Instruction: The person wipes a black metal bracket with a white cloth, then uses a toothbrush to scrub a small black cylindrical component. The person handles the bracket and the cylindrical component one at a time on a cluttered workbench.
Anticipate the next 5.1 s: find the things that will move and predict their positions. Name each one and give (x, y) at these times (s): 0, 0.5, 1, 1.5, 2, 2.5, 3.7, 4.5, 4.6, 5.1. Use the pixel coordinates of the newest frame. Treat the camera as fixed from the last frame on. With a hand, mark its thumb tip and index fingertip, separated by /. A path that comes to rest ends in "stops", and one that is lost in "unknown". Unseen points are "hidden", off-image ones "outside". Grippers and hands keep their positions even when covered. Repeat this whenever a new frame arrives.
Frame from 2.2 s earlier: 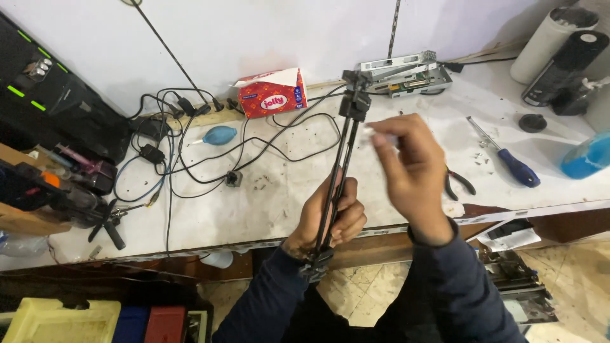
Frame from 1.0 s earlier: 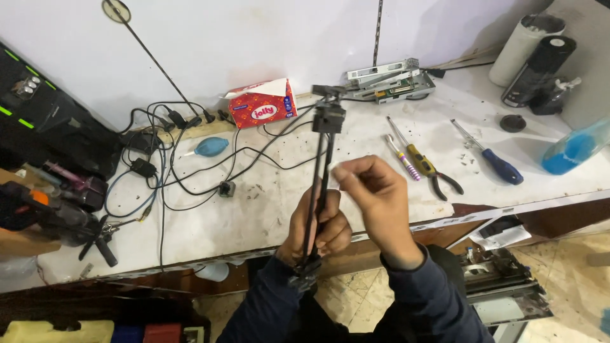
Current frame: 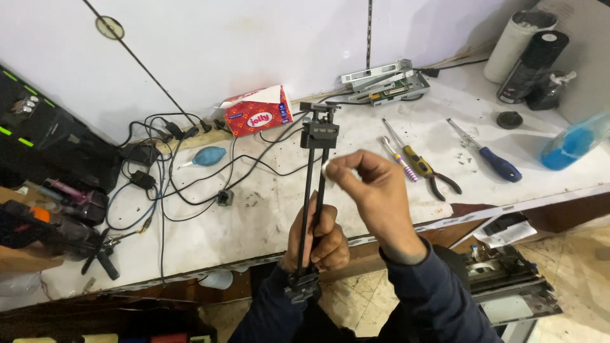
black twin-rod bracket: (314, 200) (317, 198) (352, 186) (354, 164) (337, 159) (315, 162) (296, 150) (357, 81) (365, 69) (396, 73)
small white cloth wad: (328, 168) (340, 184) (376, 174) (363, 179) (352, 173) (327, 218) (378, 216) (368, 189) (369, 188) (374, 184)
left hand: (313, 197)/(315, 236) (318, 197)/(320, 231) (333, 208)/(354, 204) (345, 202)/(355, 221) (328, 199)/(347, 217) (309, 194)/(329, 215) (298, 192)/(319, 210) (341, 100)/(326, 109) (346, 87)/(333, 95) (383, 99)/(383, 117)
right hand: (326, 171)/(328, 167) (337, 184)/(335, 184) (365, 169)/(369, 175) (360, 185)/(363, 178) (348, 175)/(351, 168) (336, 224)/(326, 226) (381, 218)/(381, 215) (373, 192)/(373, 186) (373, 192)/(373, 187) (376, 187)/(376, 181)

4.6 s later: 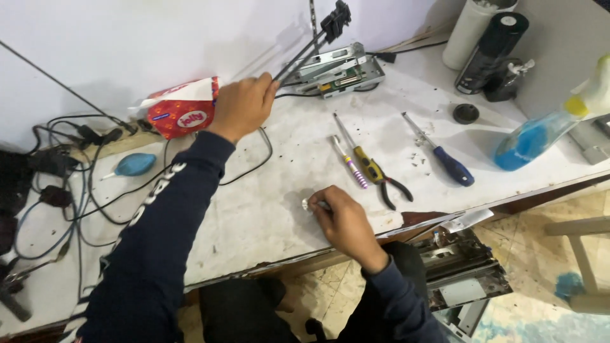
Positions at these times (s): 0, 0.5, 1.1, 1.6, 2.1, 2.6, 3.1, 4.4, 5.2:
black twin-rod bracket: (298, 62) (329, 71) (313, 90) (317, 86) (319, 50) (297, 84) (301, 50) (328, 51) (319, 61)
left hand: (277, 84)/(265, 92) (313, 104)/(317, 123) (294, 129)/(299, 152) (298, 125)/(292, 146) (300, 77)/(291, 77) (295, 127)/(299, 147) (292, 72)/(281, 72) (290, 54)/(296, 58) unknown
right hand: (312, 207)/(311, 201) (314, 203)/(314, 195) (314, 202)/(308, 193) (312, 203)/(308, 194) (313, 201)/(310, 192) (315, 203)/(312, 194) (312, 204)/(309, 197) (311, 201)/(307, 189) (415, 131)/(428, 115)

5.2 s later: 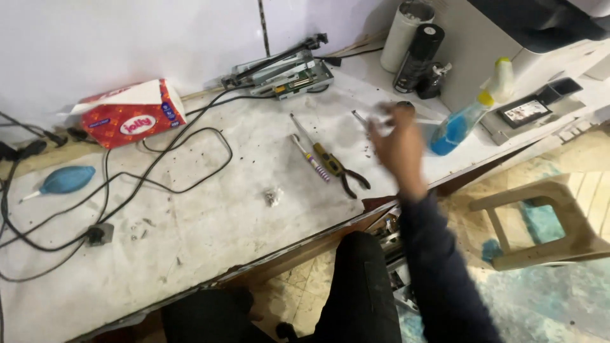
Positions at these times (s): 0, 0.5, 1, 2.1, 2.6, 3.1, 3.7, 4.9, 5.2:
small white cloth wad: (274, 197) (274, 197) (274, 197) (252, 197) (227, 214) (226, 216) (242, 212) (255, 191) (255, 191)
small black cylindrical gear: (404, 108) (377, 108) (218, 212) (211, 208) (209, 211) (213, 211) (222, 215) (214, 219) (204, 213)
right hand: (369, 124)/(378, 110) (366, 117)/(381, 96) (223, 229)/(225, 180) (246, 206)/(245, 194) (223, 215)/(221, 207) (226, 222)/(226, 223) (228, 214)/(232, 217) (272, 188)/(272, 170) (310, 165)/(314, 155)

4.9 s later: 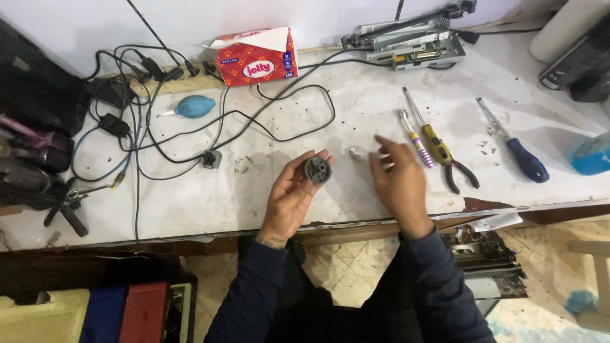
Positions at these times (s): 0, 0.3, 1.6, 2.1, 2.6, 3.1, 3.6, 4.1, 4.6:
small black cylindrical gear: (317, 171) (305, 163) (307, 142) (301, 138) (302, 141) (310, 142) (339, 141) (329, 141) (317, 142)
purple-striped toothbrush: (416, 139) (411, 134) (320, 169) (316, 164) (347, 155) (354, 154) (409, 151) (410, 154) (404, 152)
left hand: (310, 182)/(312, 151) (289, 162)/(299, 142) (294, 132)/(313, 132) (289, 131)/(309, 132) (284, 131)/(309, 130) (294, 133)/(316, 130) (352, 148)/(337, 127) (347, 145)/(324, 120) (330, 144)/(311, 123)
right hand: (373, 157)/(378, 138) (414, 145)/(422, 135) (323, 176)/(318, 157) (322, 180)/(315, 159) (345, 168)/(339, 150) (353, 164)/(348, 150) (414, 160)/(415, 145) (415, 159)/(414, 143) (406, 158)/(407, 145)

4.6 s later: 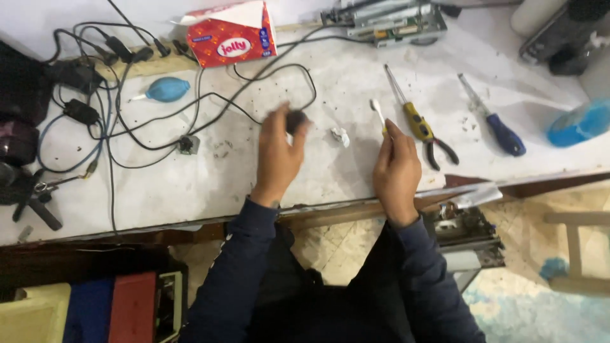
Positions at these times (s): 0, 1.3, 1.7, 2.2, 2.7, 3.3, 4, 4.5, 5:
small white cloth wad: (340, 136) (316, 161) (299, 120) (349, 125) hidden hidden hidden hidden hidden
small black cylindrical gear: (295, 121) (225, 142) (225, 143) (232, 141) (235, 143) (234, 143) (231, 139) (221, 141) (224, 143)
purple-striped toothbrush: (386, 129) (398, 126) (398, 126) (398, 126) (398, 126) (398, 126) (398, 126) (398, 126) (389, 116)
left hand: (310, 123)/(289, 101) (210, 140)/(221, 132) (209, 139)/(223, 134) (217, 137)/(229, 132) (220, 138)/(234, 134) (219, 139)/(229, 133) (217, 136)/(227, 130) (197, 140)/(216, 125) (208, 141)/(221, 130)
right hand: (387, 135)/(388, 121) (325, 161)/(319, 161) (305, 127)/(300, 124) (355, 124)/(348, 122) (308, 201)/(309, 183) (506, 31)/(503, 27) outside unknown

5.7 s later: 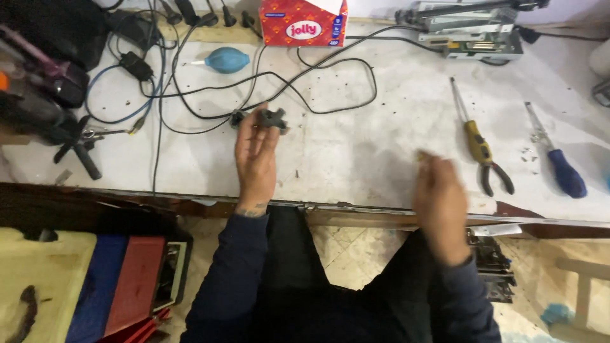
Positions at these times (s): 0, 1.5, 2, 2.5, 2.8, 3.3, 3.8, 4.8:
small black cylindrical gear: (272, 119) (367, 164) (372, 164) (365, 161) (366, 165) (357, 153) stops
purple-striped toothbrush: (425, 160) (409, 172) (406, 174) (397, 178) (399, 180) (388, 180) (379, 177) (404, 164)
left hand: (274, 132)/(264, 107) (373, 176)/(367, 147) (375, 174)/(372, 147) (372, 175)/(367, 146) (371, 176)/(368, 151) (352, 149)/(365, 142) (344, 143)/(363, 148) (340, 135)/(368, 163)
right hand: (414, 168)/(419, 161) (410, 182)/(410, 175) (417, 185)/(417, 172) (413, 184)/(411, 175) (406, 188)/(406, 177) (397, 188)/(399, 174) (389, 189)/(390, 179) (406, 177)/(404, 175)

